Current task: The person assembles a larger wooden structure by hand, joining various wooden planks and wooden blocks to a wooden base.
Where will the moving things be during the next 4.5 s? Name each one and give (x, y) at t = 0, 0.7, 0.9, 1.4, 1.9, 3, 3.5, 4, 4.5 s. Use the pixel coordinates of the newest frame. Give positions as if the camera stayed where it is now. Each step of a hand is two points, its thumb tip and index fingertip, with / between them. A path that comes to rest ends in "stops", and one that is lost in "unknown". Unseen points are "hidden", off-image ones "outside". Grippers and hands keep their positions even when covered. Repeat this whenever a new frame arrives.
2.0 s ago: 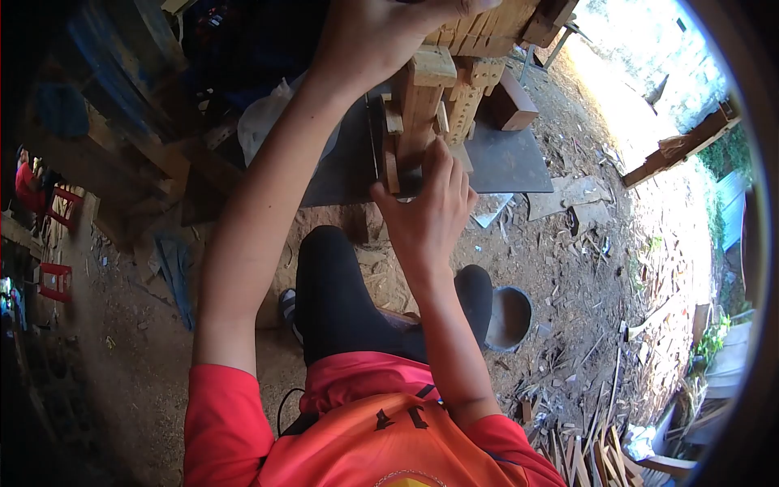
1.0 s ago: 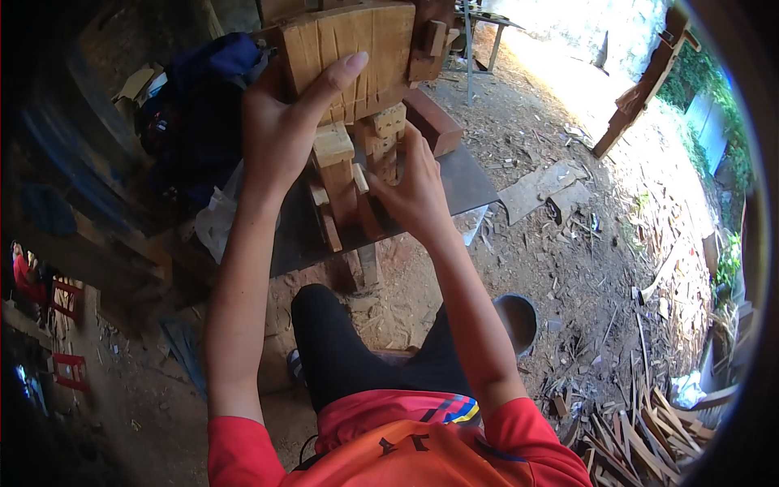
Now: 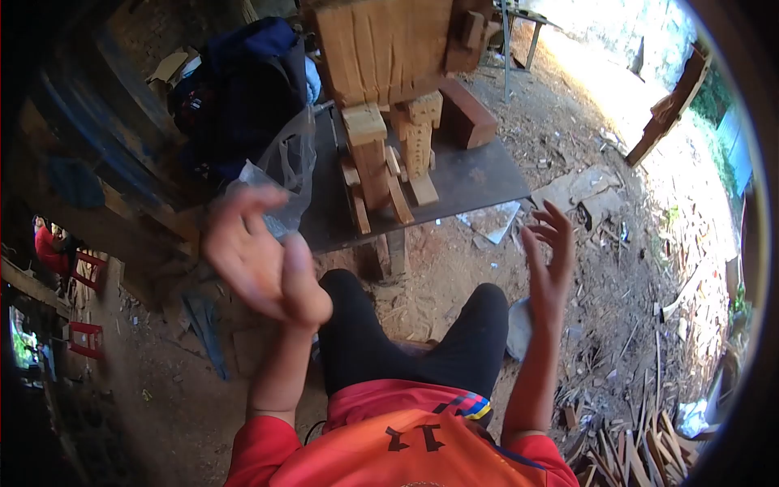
short wooden plank with angled end: hidden hidden (489, 296) (489, 296) (489, 296) (545, 312) (456, 279) (261, 63) (281, 52)
left hand: (304, 236)/(249, 190) (527, 300)/(524, 294) (518, 293)/(516, 292) (476, 297)/(473, 298) (485, 319)/(482, 319) (546, 275)/(548, 303) (422, 270)/(433, 249) (198, 46)/(242, 47) (234, 27)/(270, 29)
right hand: (524, 232)/(545, 205) (561, 328)/(564, 319) (569, 333)/(571, 329) (511, 315)/(513, 312) (488, 309)/(487, 308) (559, 292)/(563, 265) (480, 273)/(501, 201) (512, 40)/(522, 14) (481, 12)/outside

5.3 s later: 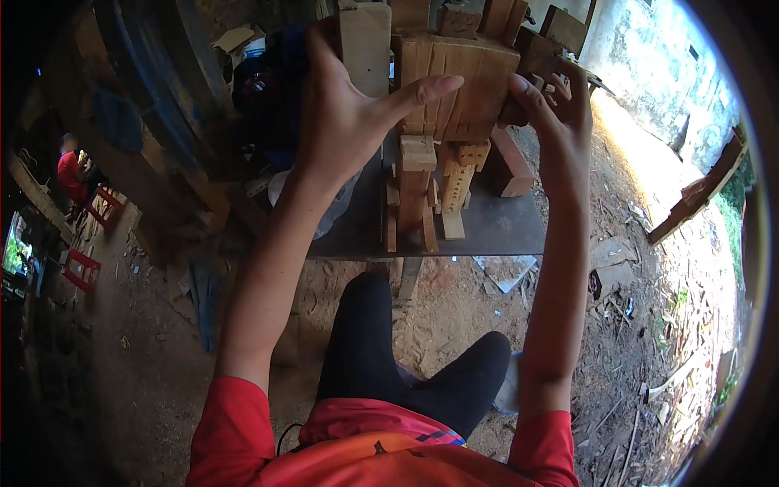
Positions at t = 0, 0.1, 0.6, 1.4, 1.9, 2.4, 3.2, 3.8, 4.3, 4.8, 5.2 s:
wooden robot-like structure: (448, 131) (449, 131) (446, 132) (451, 131) (455, 133) (448, 136) (455, 131) (432, 148) (434, 155) (439, 154) (444, 158)
short wooden plank with angled end: (366, 51) (366, 51) (370, 47) (379, 50) (461, 104) stops
left hand: (449, 87)/(381, 25) (449, 88)/(382, 24) (437, 67)/(367, 17) (432, 79)/(364, 28) (278, 61)/(325, 61) (381, 107)/(403, 94) (434, 107)/(450, 88) (434, 77)/(458, 77) (435, 69)/(462, 78) (439, 77)/(461, 86) (435, 81)/(450, 79)
right hand: (513, 83)/(542, 59) (509, 83)/(538, 61) (508, 84)/(535, 62) (518, 101)/(553, 68) (497, 194)/(546, 166) (396, 198)/(467, 179) (393, 168)/(446, 144) (429, 169)/(442, 139) (437, 170)/(457, 126) (444, 218)/(482, 184) (450, 235)/(473, 206)

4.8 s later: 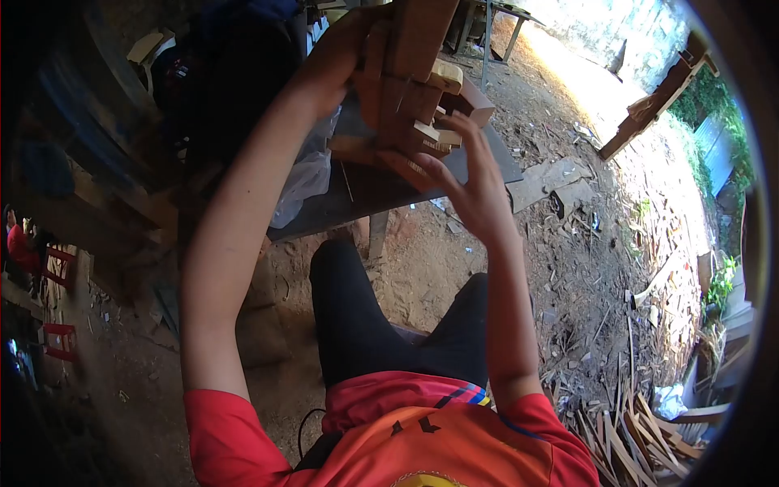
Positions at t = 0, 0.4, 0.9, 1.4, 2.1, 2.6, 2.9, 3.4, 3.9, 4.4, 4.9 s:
short wooden plank with angled end: (420, 37) (420, 37) (420, 37) (451, 52) (442, 49) (433, 53) (430, 54) (436, 12) stops
left hand: (393, 9)/(416, 18) (388, 15)/(400, 14) (355, 15)/(368, 14) (531, 2)/outside outside outside (514, 4)/outside (392, 2)/outside (425, 142)/(363, 86) (429, 146)/(381, 108) (424, 138)/(383, 113)
right hand: (421, 157)/(451, 116) (427, 175)/(443, 141) (445, 141)/(452, 110) (428, 122)/(428, 93) (423, 118)/(423, 89) (414, 119)/(414, 93) (428, 121)/(430, 95) (428, 180)/(453, 146) (426, 179)/(432, 165) stops

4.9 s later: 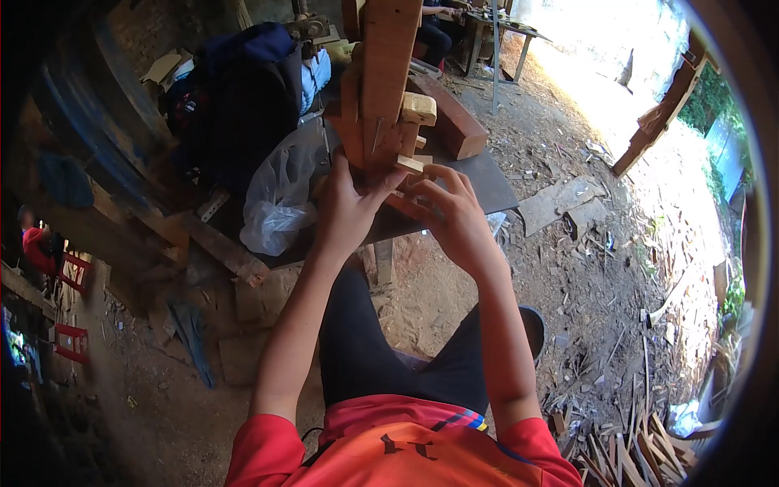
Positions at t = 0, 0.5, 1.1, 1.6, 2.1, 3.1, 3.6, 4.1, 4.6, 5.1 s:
left hand: (404, 174)/(368, 151) (416, 185)/(369, 155) (411, 183)/(373, 148) (412, 183)/(373, 147) (408, 190)/(346, 140) (379, 311)/(377, 303) (381, 314)/(379, 305) (467, 247)/(462, 209) (468, 223)/(450, 172) (465, 224)/(447, 172)
right hand: (411, 208)/(416, 195) (439, 174)/(439, 149) (412, 26)/outside (424, 43)/outside (443, 70)/(448, 10) (468, 321)/(468, 315) (519, 281)/(507, 295) (503, 278)/(487, 285) (502, 279)/(485, 286) (496, 277)/(481, 285)

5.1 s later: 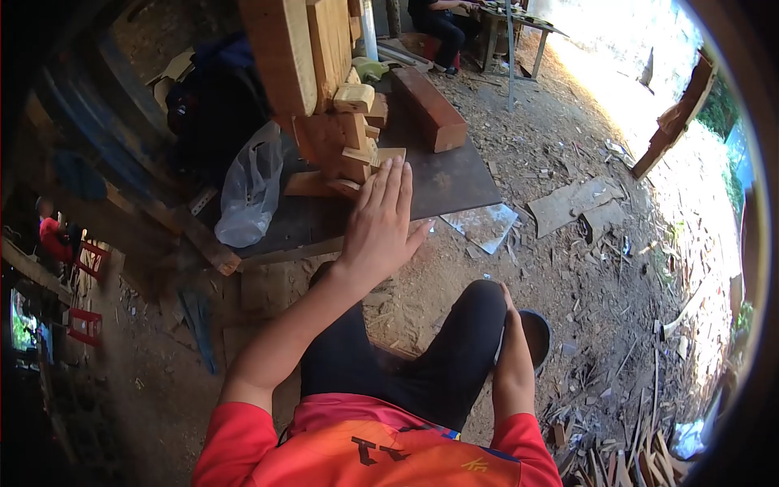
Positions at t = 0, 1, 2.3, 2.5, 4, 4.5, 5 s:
wooden robot-like structure: (331, 119) (327, 116) (335, 98) (338, 94) (331, 121) stops
short wooden plank with angled end: (280, 55) (280, 55) (278, 40) (277, 38) (280, 22) (285, 29) (289, 32)
left hand: (429, 221)/(407, 165) (416, 239)/(414, 184) (238, 37)/(289, 13) (241, 42)/(294, 17) (235, 65)/(285, 51) (242, 68)/(292, 62) (249, 69)/(297, 62)
right hand: (493, 280)/(478, 287) (525, 267)/(523, 268) (265, 84)/outside (267, 86)/outside (295, 46)/outside (290, 58)/outside (300, 64)/outside

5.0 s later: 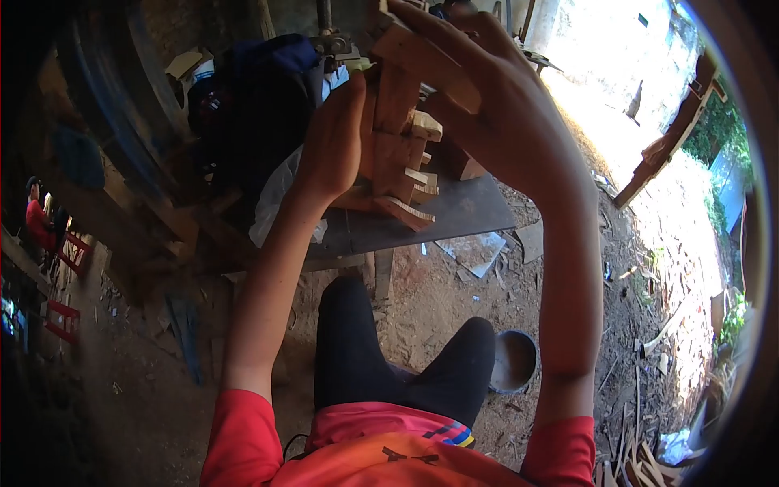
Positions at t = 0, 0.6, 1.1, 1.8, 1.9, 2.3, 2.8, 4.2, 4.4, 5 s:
short wooden plank with angled end: (426, 63) (425, 51) (442, 67) (439, 300) (439, 300) (439, 300) (439, 300) (519, 259) (524, 257) (550, 227)
left hand: (358, 79)/(383, 83) (365, 74)/(352, 27) (397, 57)/(374, 13) (348, 101)/(333, 63) (299, 161)/(297, 107) (440, 345)/(440, 326) (461, 314)/(460, 311) (530, 263)/(527, 269) (538, 257)/(537, 266) (572, 277)/(565, 276)
right hand: (440, 96)/(397, 4) (451, 74)/outside (442, 108)/(445, 5) (479, 213)/(514, 162) (522, 255)/(545, 227) (539, 306)/(537, 298) (467, 337)/(465, 334) (524, 284)/(530, 274) (527, 284)/(541, 270) (555, 281)/(575, 272)

